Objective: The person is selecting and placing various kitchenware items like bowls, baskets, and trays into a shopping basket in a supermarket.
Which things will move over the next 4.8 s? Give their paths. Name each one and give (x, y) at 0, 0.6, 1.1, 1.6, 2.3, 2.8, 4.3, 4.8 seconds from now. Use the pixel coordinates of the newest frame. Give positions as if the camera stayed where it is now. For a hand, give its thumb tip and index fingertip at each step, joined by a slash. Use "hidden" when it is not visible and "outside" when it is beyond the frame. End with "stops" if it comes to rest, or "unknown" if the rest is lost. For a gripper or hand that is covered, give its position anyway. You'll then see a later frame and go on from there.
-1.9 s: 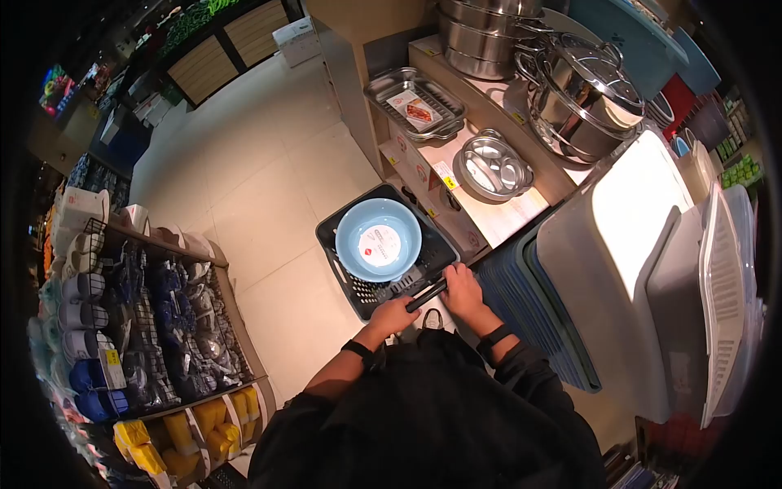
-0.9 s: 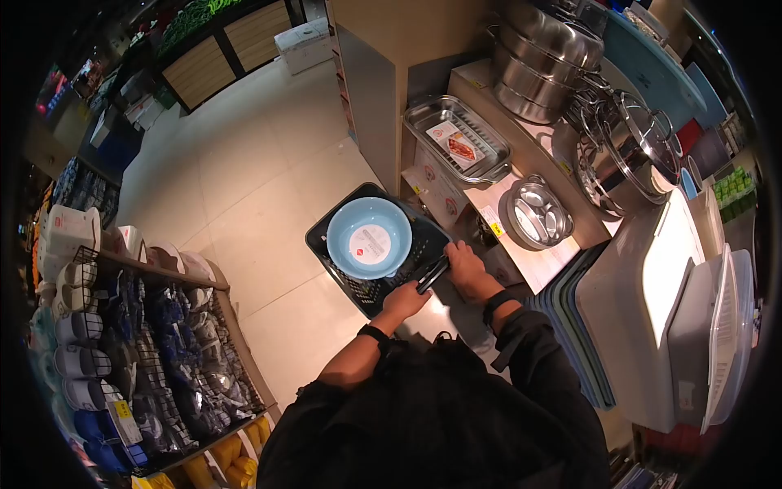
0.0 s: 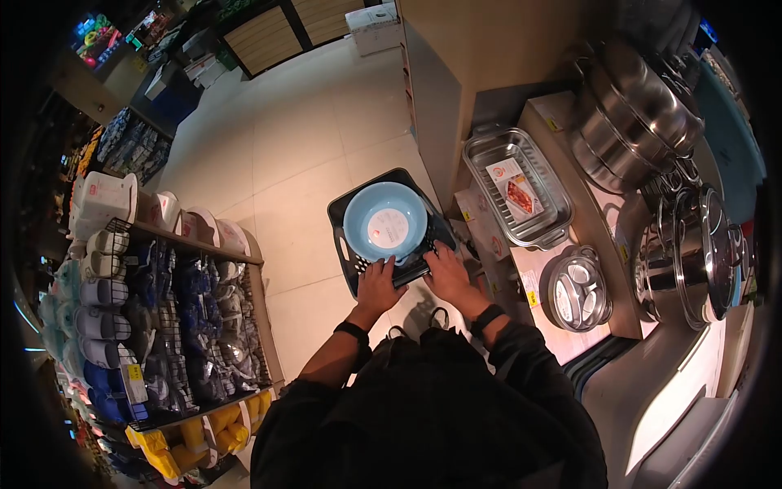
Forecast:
black wheeled shopping basket with blue basin: (390, 232) (384, 213) (381, 201) (372, 190) stops
left hand: (403, 284)/(391, 254) (386, 250)/(381, 234) (381, 229)/(376, 219) (479, 237)/(481, 215) (575, 262)/(565, 259) (576, 261)/(566, 251) (484, 146)/(482, 138) (481, 153)/(476, 142)
right hand: (428, 270)/(429, 253) (412, 242)/(414, 227) (418, 240)/(433, 212) (546, 313)/(555, 311) (585, 330)/(591, 334) (592, 323)/(588, 329) (544, 237)/(562, 252) (541, 239)/(563, 251)

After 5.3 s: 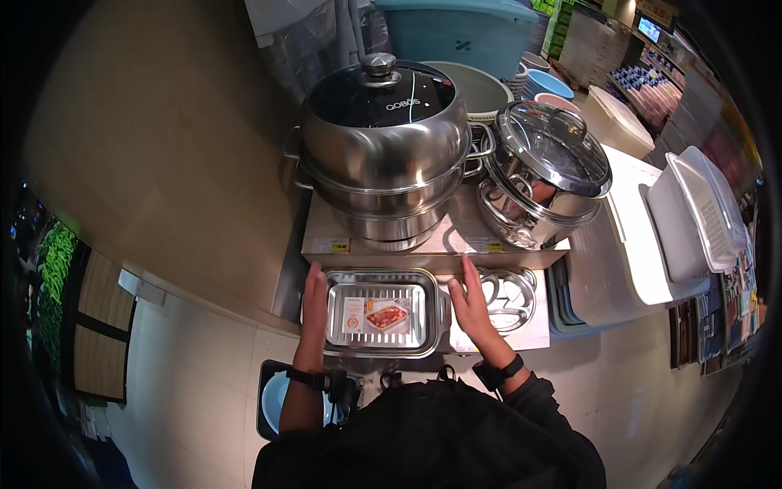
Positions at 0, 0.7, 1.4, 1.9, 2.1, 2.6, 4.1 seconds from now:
black wheeled shopping basket with blue basin: (291, 401) (291, 401) (291, 401) (310, 401) (312, 401) (315, 400) (267, 386)
left hand: (321, 272)/(310, 260) (327, 218)/(339, 207) (315, 349)/(304, 327) (350, 450)/(334, 442) (358, 452)/(348, 443) (357, 451)/(353, 446) (273, 431)/(268, 425)
right hand: (450, 280)/(465, 254) (447, 219)/(447, 212) (423, 339)/(420, 317) (365, 429)/(354, 403) (362, 434)/(342, 411) (351, 423)/(344, 418) (277, 407)/(270, 403)

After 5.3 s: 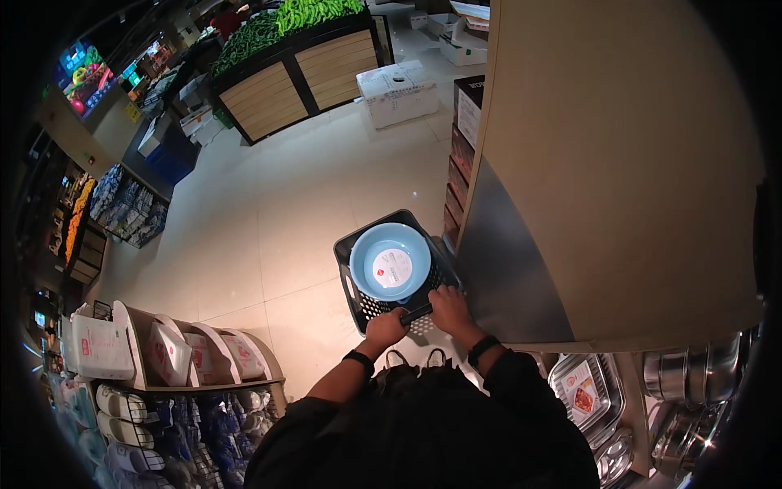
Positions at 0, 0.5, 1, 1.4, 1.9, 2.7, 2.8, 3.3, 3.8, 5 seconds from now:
black wheeled shopping basket with blue basin: (395, 271) (373, 239) (354, 212) (350, 198) (352, 170) (370, 130) (370, 126) (374, 115) (391, 109) (438, 85)
left hand: (407, 322)/(404, 311) (391, 291)/(387, 280) (375, 261)/(373, 253) (365, 243)/(366, 235) (354, 216)/(357, 206) (336, 175)/(346, 159) (338, 169)/(348, 153) (347, 146)/(358, 142) (357, 138)/(365, 134) (414, 109)/(420, 111)
right hand: (437, 305)/(436, 300) (419, 275)/(418, 267) (402, 248)/(403, 244) (394, 236)/(396, 228) (378, 215)/(382, 206) (350, 178)/(360, 172) (350, 173)/(360, 164) (361, 160)/(371, 152) (366, 149)/(373, 143) (428, 120)/(439, 114)

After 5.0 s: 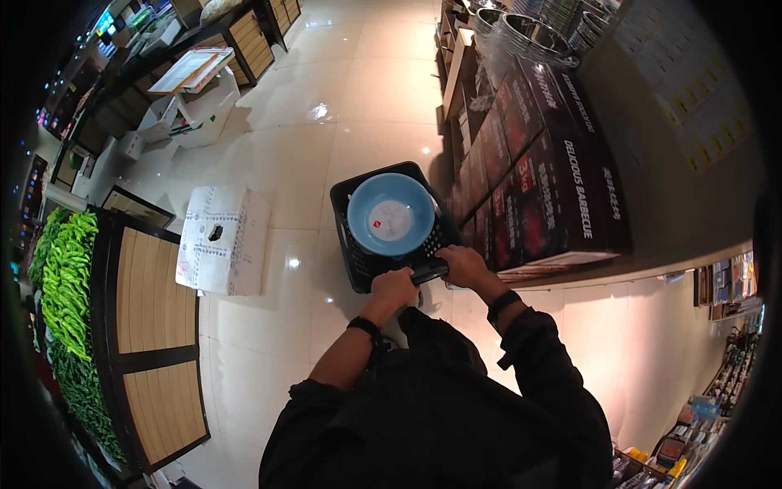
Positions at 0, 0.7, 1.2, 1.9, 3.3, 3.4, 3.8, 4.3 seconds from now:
black wheeled shopping basket with blue basin: (393, 226) (383, 176) (381, 153) (392, 129) (397, 94) stops
left hand: (415, 283)/(410, 272) (383, 217)/(373, 175) (376, 156)/(364, 134) (375, 115)/(367, 125) (388, 69)/(382, 80) (388, 67)/(381, 78) (448, 60)/(452, 69) (502, 81)/(502, 102)
right hand: (443, 272)/(438, 252) (412, 193)/(407, 168) (392, 175)/(396, 158) (394, 139)/(394, 128) (411, 98)/(431, 89) (426, 108)/(448, 104) (472, 205)/(481, 216) (530, 302)/(523, 308)

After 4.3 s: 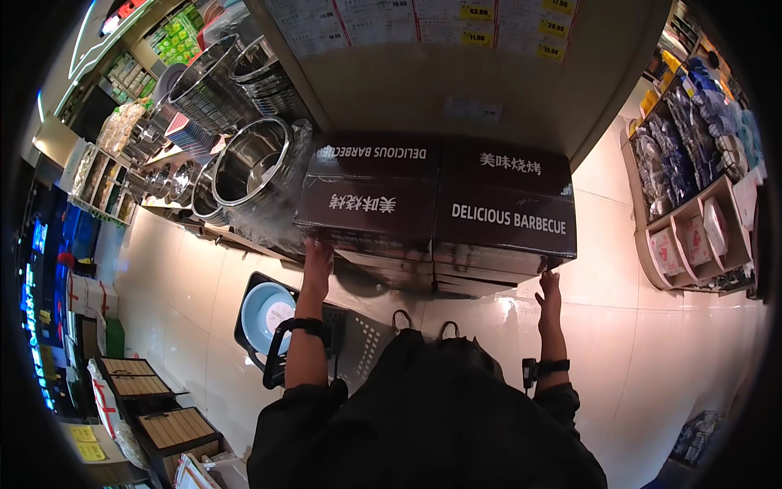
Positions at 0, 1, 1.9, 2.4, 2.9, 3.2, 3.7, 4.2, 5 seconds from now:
black wheeled shopping basket with blue basin: (279, 324) (279, 324) (279, 324) (275, 327) (273, 327) (272, 329) (263, 328) (248, 329) (214, 316)
left hand: (305, 235)/(323, 234) (334, 233)/(338, 219) (290, 280)/(301, 273) (282, 353)/(262, 345) (280, 363)/(282, 364) (281, 360)/(281, 358) (276, 349)/(272, 349) (259, 341)/(254, 340) (227, 335)/(225, 341)
right hand: (557, 270)/(548, 266) (527, 273)/(534, 255) (487, 294)/(483, 296) (417, 324)/(420, 313) (296, 343)/(278, 315) (289, 337)/(275, 320) (278, 324)/(265, 316) (261, 318)/(250, 312) (229, 314)/(223, 307)

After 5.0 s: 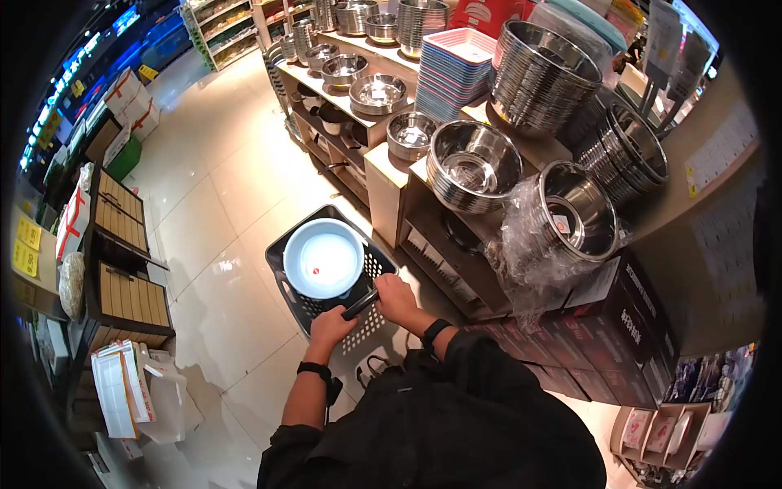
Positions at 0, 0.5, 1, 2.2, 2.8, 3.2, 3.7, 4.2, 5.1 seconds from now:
black wheeled shopping basket with blue basin: (330, 269) (321, 244) (320, 235) (364, 187) stops
left hand: (358, 314)/(342, 316) (335, 292)/(320, 293) (341, 270)/(335, 255) (528, 177)/(528, 178) (594, 107)/(583, 109) (613, 104)/(610, 109) (576, 75)/(580, 76) (495, 32)/(497, 37) (459, 66)/(459, 68)
right hand: (380, 294)/(379, 283) (359, 271)/(357, 259) (397, 261)/(409, 242) (609, 275)/(606, 264) (674, 176)/(674, 188) (666, 173)/(668, 187) (663, 163)/(665, 166) (610, 72)/(619, 93) (649, 135)/(647, 132)

